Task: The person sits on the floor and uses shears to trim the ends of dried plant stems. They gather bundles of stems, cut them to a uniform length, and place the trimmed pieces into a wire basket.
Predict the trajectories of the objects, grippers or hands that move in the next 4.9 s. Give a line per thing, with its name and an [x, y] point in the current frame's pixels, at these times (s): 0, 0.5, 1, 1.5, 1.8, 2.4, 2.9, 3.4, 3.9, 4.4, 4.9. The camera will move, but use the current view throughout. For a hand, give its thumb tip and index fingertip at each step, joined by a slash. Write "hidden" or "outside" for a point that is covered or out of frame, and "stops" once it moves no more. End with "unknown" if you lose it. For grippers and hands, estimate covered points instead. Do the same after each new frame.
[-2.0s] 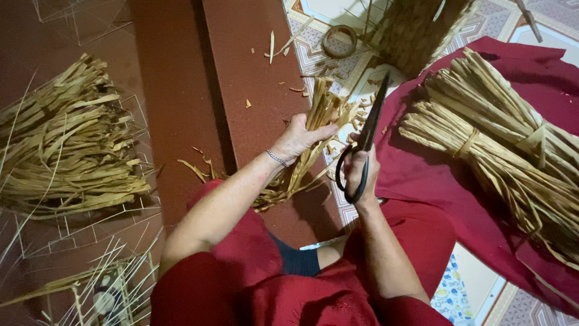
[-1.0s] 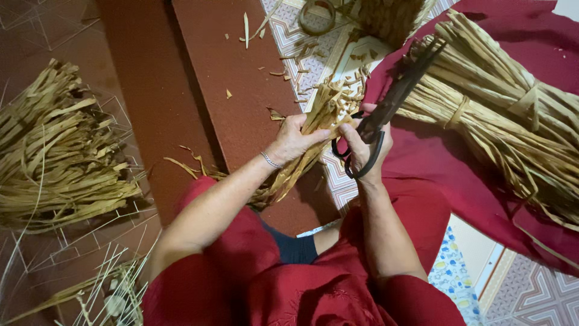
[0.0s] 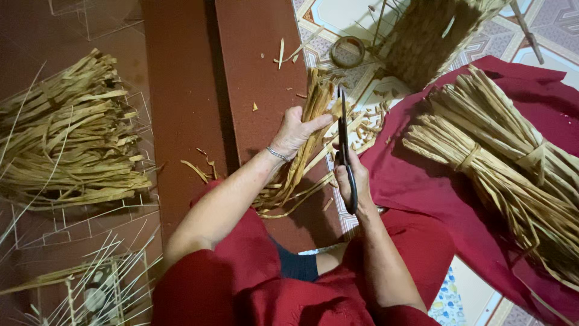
large black shears: [345, 152] [345, 151] [370, 140] [361, 137] [346, 144] [343, 144] [366, 140] [348, 145] [340, 148] [340, 147] [345, 148]
right hand: [338, 165]/[338, 145] [341, 160]/[337, 148] [361, 150]/[356, 137] [351, 145]/[349, 129] [344, 154]/[340, 134] [339, 154]/[339, 137] [363, 147]/[352, 138] [346, 153]/[341, 137] [339, 160]/[333, 142] [337, 159]/[336, 140] [344, 155]/[335, 146]

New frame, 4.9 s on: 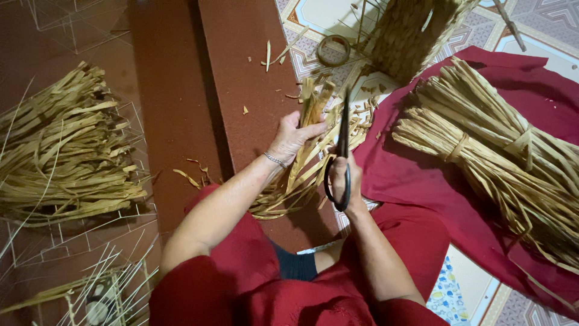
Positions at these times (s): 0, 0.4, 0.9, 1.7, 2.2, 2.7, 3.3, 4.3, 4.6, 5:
large black shears: [342, 150] [348, 148] [345, 148] [338, 150] [335, 151] [358, 146] [333, 149] [353, 146] [344, 148] [336, 151]
right hand: [341, 158]/[333, 149] [345, 157]/[342, 140] [339, 156]/[340, 141] [335, 162]/[333, 141] [332, 162]/[332, 144] [355, 153]/[346, 144] [333, 159]/[328, 143] [349, 154]/[343, 142] [340, 157]/[337, 141] [334, 161]/[332, 142]

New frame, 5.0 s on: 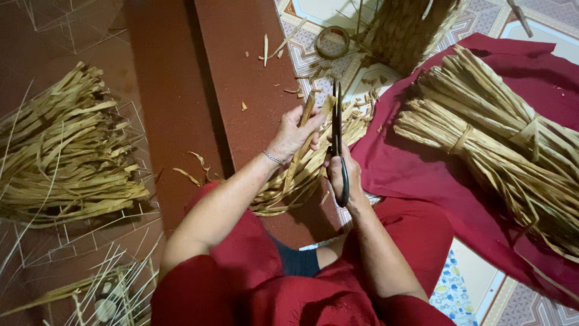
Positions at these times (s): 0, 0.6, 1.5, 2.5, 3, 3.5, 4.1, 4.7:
large black shears: [337, 145] [339, 145] [389, 131] [345, 147] [319, 152] [322, 155] [409, 139] [387, 125]
loose handful of dried stems: [304, 154] [306, 154] [316, 153] [308, 155] [306, 155] [308, 154] [317, 154] [315, 142]
left hand: [322, 118]/[322, 116] [324, 122]/[321, 122] [337, 157]/[343, 147] [318, 117]/[318, 114] [318, 113]/[316, 112] [318, 113]/[316, 113] [325, 118]/[322, 108] [321, 167]/[299, 131]
right hand: [335, 155]/[333, 135] [336, 153]/[330, 143] [347, 142]/[369, 120] [338, 151]/[341, 133] [327, 159]/[331, 140] [327, 159]/[333, 142] [396, 135]/[393, 135] [374, 148]/[390, 130]

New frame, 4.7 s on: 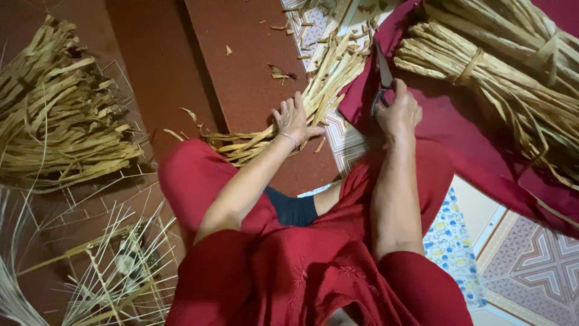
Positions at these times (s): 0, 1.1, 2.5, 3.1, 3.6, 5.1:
large black shears: [385, 80] [393, 98] stops
loose handful of dried stems: [312, 104] [299, 108] [319, 124] [315, 129] [313, 127] [260, 53]
left hand: [321, 131]/[295, 93] [304, 126]/[304, 119] [329, 140]/[332, 114] [327, 141]/[323, 126] [323, 137]/[325, 124] [80, 33]/[81, 29]
right hand: [378, 104]/[395, 82] [331, 103]/[327, 101] [327, 121]/[340, 81] [360, 80]/[332, 65] [363, 85]/[333, 57] [347, 86]/[354, 72]

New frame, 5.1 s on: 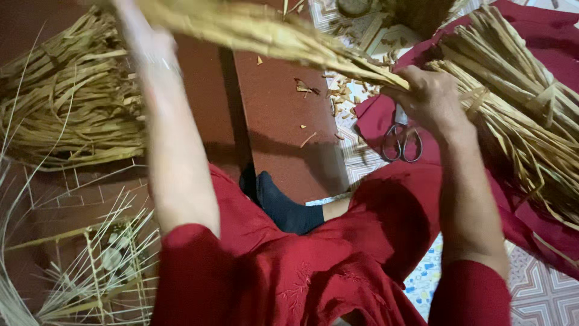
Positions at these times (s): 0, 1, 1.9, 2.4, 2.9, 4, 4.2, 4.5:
large black shears: [401, 125] [401, 125] [401, 125] [401, 125] [406, 107] [391, 106] [366, 114] [361, 115]
loose handful of dried stems: [308, 50] [344, 117] [354, 124] [356, 122] [321, 76] [306, 57] [302, 52] [306, 46]
left hand: [143, 4]/[141, 3] [276, 86]/[274, 84] [383, 96]/[383, 98] [373, 135]/[374, 107] [339, 82]/[330, 57] [328, 43]/[323, 51] [317, 32]/[320, 53] [329, 35]/[329, 47]
right hand: [387, 91]/[395, 79] [385, 121]/[385, 117] [380, 120]/[379, 112] [383, 115]/[392, 93] [398, 133]/[411, 115] [395, 116]/[373, 107] [369, 124]/[352, 111] [364, 121]/[354, 108]

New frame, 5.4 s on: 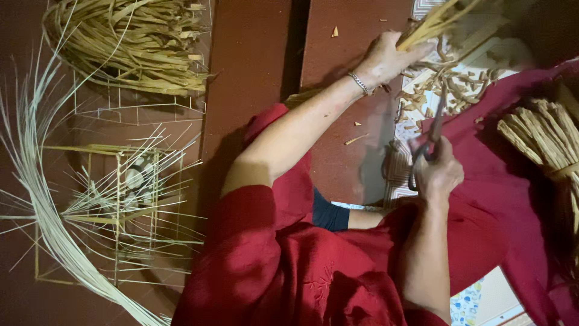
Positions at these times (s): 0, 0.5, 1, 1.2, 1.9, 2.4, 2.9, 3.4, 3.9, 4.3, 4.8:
large black shears: [432, 140] [406, 138] [406, 138] [406, 138] [407, 139] [413, 140] [479, 142] [490, 142] [450, 138] [450, 142] [456, 141]
loose handful of dried stems: [398, 50] [398, 49] [396, 51] [381, 48] [392, 50] [373, 57] [374, 67] [370, 68] [350, 76] [344, 79] [342, 86]
left hand: [430, 51]/[421, 51] [428, 46]/[419, 45] [422, 46]/[412, 47] [410, 38]/[406, 36] [421, 51]/[413, 54] [401, 39]/[394, 52] [390, 67]/[389, 78] [386, 68]/[387, 79] [357, 84]/[345, 91] [350, 96]/[357, 93] [345, 106]/[352, 103]
right hand: [417, 144]/[431, 139] [432, 148]/[451, 137] [303, 136]/[312, 79] [381, 130]/[378, 83] [407, 150]/[424, 146] [412, 151]/[427, 142] [487, 174]/[460, 127] [481, 161]/[460, 135] [452, 157]/[428, 138] [459, 167]/[429, 139] [457, 158]/[432, 148]

